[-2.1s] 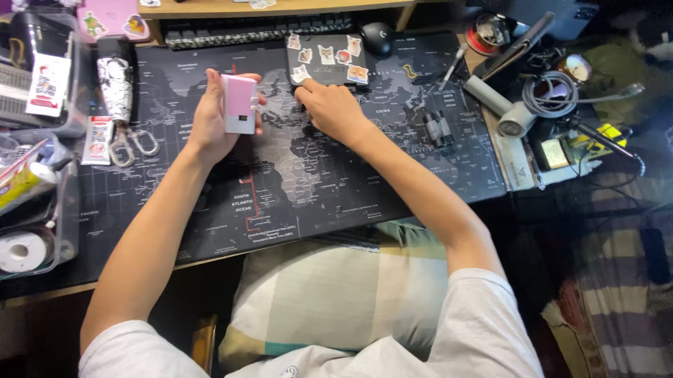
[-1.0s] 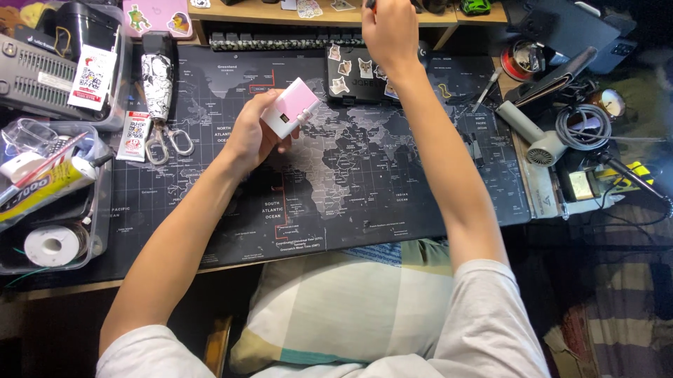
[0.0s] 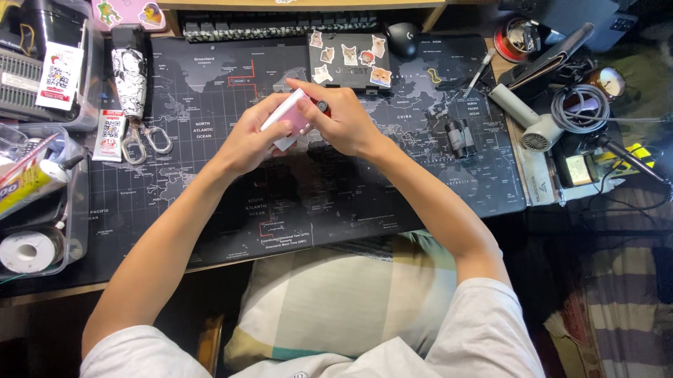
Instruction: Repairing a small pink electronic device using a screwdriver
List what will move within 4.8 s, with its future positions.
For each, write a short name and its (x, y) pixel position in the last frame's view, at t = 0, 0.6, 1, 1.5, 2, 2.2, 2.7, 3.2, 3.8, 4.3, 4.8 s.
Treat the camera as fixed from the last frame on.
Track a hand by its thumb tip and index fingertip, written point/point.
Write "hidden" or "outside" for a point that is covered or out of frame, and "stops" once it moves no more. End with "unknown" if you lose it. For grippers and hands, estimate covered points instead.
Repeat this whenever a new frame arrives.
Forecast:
left hand: (295, 126)/(304, 104) (291, 142)/(305, 117) (292, 133)/(304, 112) (292, 133)/(305, 115) (293, 130)/(301, 113) (293, 129)/(300, 115) (294, 128)/(301, 115) (293, 128)/(299, 116) (292, 127)/(300, 116) (294, 132)/(305, 112) (292, 137)/(306, 111)
right hand: (296, 105)/(282, 86) (304, 123)/(289, 102) (305, 128)/(287, 104) (305, 128)/(288, 104) (305, 130)/(280, 97) (305, 130)/(280, 98) (303, 129)/(281, 97) (302, 129)/(282, 97) (304, 127)/(284, 96) (300, 122)/(287, 95) (306, 119)/(288, 92)

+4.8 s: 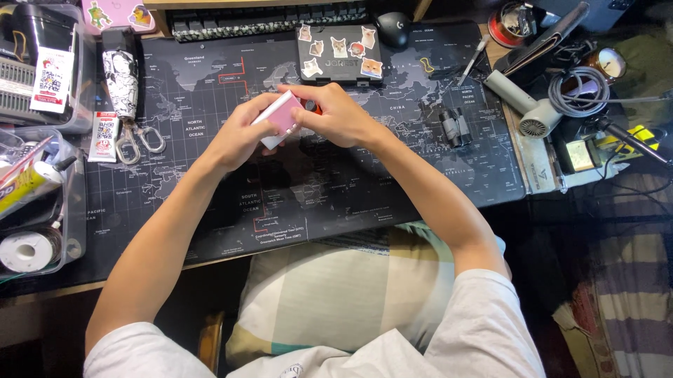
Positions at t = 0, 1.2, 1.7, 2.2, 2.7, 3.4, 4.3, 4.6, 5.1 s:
pink and white power bank: (278, 119) (288, 124) (301, 154) (298, 157) (296, 152) (294, 122) (279, 107) (275, 115) (356, 143)
black and orange screwdriver: (311, 106) (328, 99) (354, 117) (353, 123) (349, 120) (330, 97) (351, 133) (358, 145) (358, 145)
left hand: (281, 131)/(294, 104) (276, 130)/(305, 111) (275, 162)/(318, 116) (270, 163)/(320, 124) (269, 158)/(322, 130) (311, 147)/(295, 97) (283, 128)/(282, 88) (293, 126)/(276, 97) (363, 152)/(367, 125)
right hand: (294, 112)/(276, 86) (299, 107)/(267, 89) (325, 141)/(287, 122) (332, 146)/(291, 127) (335, 137)/(286, 121) (288, 113)/(280, 92) (299, 106)/(301, 94) (416, 94)/(427, 54) (642, 106)/(633, 96)

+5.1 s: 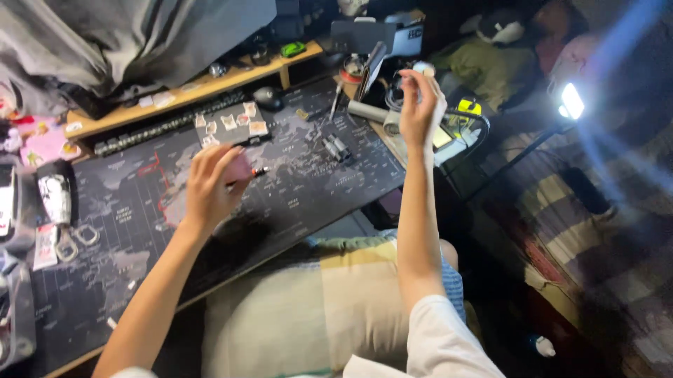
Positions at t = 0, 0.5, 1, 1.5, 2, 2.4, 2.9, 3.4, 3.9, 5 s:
pink and white power bank: (238, 167) (321, 116) (322, 120) (323, 119) (318, 99) (353, 54) (396, 53) (393, 54) (336, 62) (303, 91)
black charging cable: hidden hidden (337, 113) (335, 114) (343, 104) (371, 80) (393, 81) (390, 84) (355, 89) (330, 103)
left hand: (250, 173)/(238, 151) (330, 124)/(325, 100) (331, 126)/(327, 105) (332, 125)/(328, 106) (333, 126)/(293, 81) (331, 128)/(320, 99) (323, 122)/(321, 107) (321, 121)/(319, 108) (317, 92)/(301, 62) (308, 81)/(297, 81)
right hand: (408, 79)/(401, 75) (340, 105)/(342, 114) (334, 109)/(335, 116) (335, 109)/(336, 120) (346, 105)/(341, 106) (370, 87)/(373, 78) (389, 89)/(377, 94) (386, 92)/(376, 96) (354, 93)/(350, 94) (322, 106)/(329, 100)

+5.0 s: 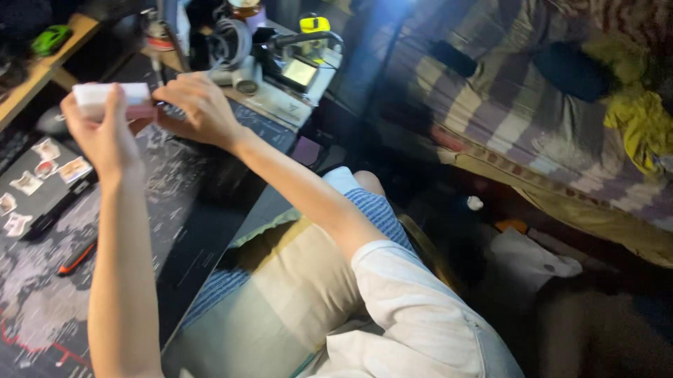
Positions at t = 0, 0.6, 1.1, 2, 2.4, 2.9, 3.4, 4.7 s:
pink and white power bank: (114, 102) (94, 97) (119, 96) (111, 94) (118, 93) (155, 48) (222, 23) (147, 131)
black charging cable: (159, 103) (167, 84) (162, 91) (160, 91) (161, 89) (200, 66) (234, 55) (183, 115)
left hand: (111, 85)/(94, 91) (76, 88)/(76, 90) (104, 84)/(104, 82) (108, 84)/(85, 81) (128, 84)/(89, 79) (98, 80)/(42, 52) (151, 110)/(140, 97) (163, 133)/(128, 130)
right hand: (150, 112)/(155, 100) (165, 89)/(163, 82) (157, 94)/(156, 90) (159, 93)/(157, 90) (162, 91)/(158, 88) (199, 70)/(196, 68) (232, 58)/(224, 62) (182, 122)/(183, 120)

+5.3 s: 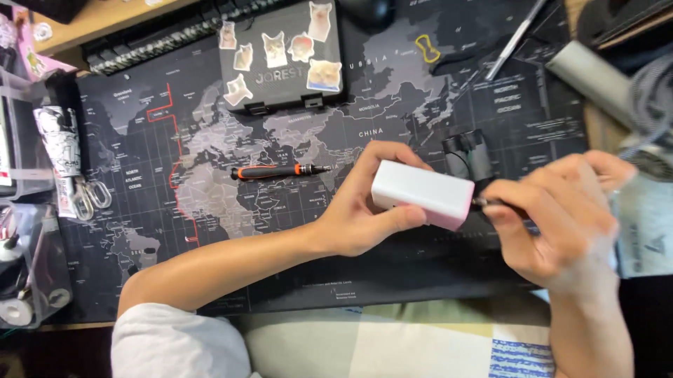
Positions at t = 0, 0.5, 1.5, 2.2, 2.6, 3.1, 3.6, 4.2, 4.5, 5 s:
pink and white power bank: (423, 194) (423, 194) (437, 218) (436, 215) (436, 213) (425, 191) outside outside outside (634, 52)
black charging cable: (484, 202) (482, 216) (497, 231) (496, 228) (496, 227) (485, 204) hidden hidden hidden (656, 151)
left hand: (419, 209)/(407, 162) (423, 221)/(412, 169) (438, 248)/(424, 187) (437, 246)/(424, 185) (437, 246)/(422, 184) (430, 224)/(408, 161) (422, 215)/(420, 144) (420, 205)/(435, 171) (439, 213)/(456, 168) outside
right hand: (491, 205)/(488, 198) (488, 216)/(485, 212) (499, 237)/(494, 222) (497, 233)/(493, 220) (497, 231)/(495, 220) (483, 209)/(489, 197) outside/(650, 243) outside outside (633, 205)/outside

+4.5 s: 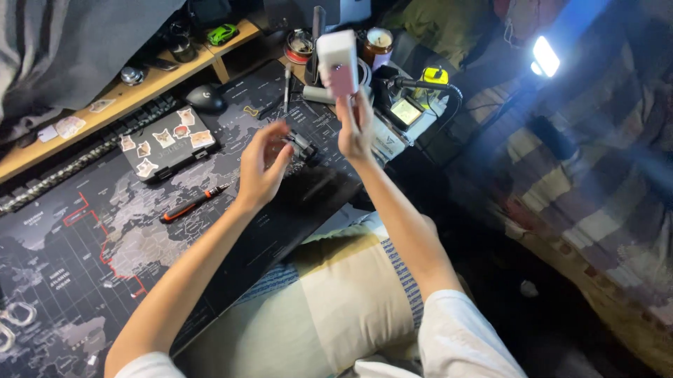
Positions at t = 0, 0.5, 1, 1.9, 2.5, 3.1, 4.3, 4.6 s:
pink and white power bank: (339, 63) (298, 61) (253, 64) (283, 59) (289, 53) (379, 40) (333, 43) (331, 42)
black charging cable: hidden (328, 84) (301, 83) (308, 81) (314, 81) (373, 79) (351, 76) (349, 76)
left hand: (290, 146)/(284, 124) (313, 66)/(319, 66) (248, 64)/(271, 57) (286, 70)/(307, 65) (300, 69)/(293, 50) (284, 61)/(292, 51) (324, 56)/(316, 23) (338, 64)/(321, 29)
right hand: (346, 93)/(337, 82) (337, 101)/(330, 79) (304, 90)/(304, 77) (311, 83)/(308, 86) (317, 80)/(311, 84) (378, 81)/(366, 83) (351, 77)/(342, 75) (351, 78)/(339, 83)

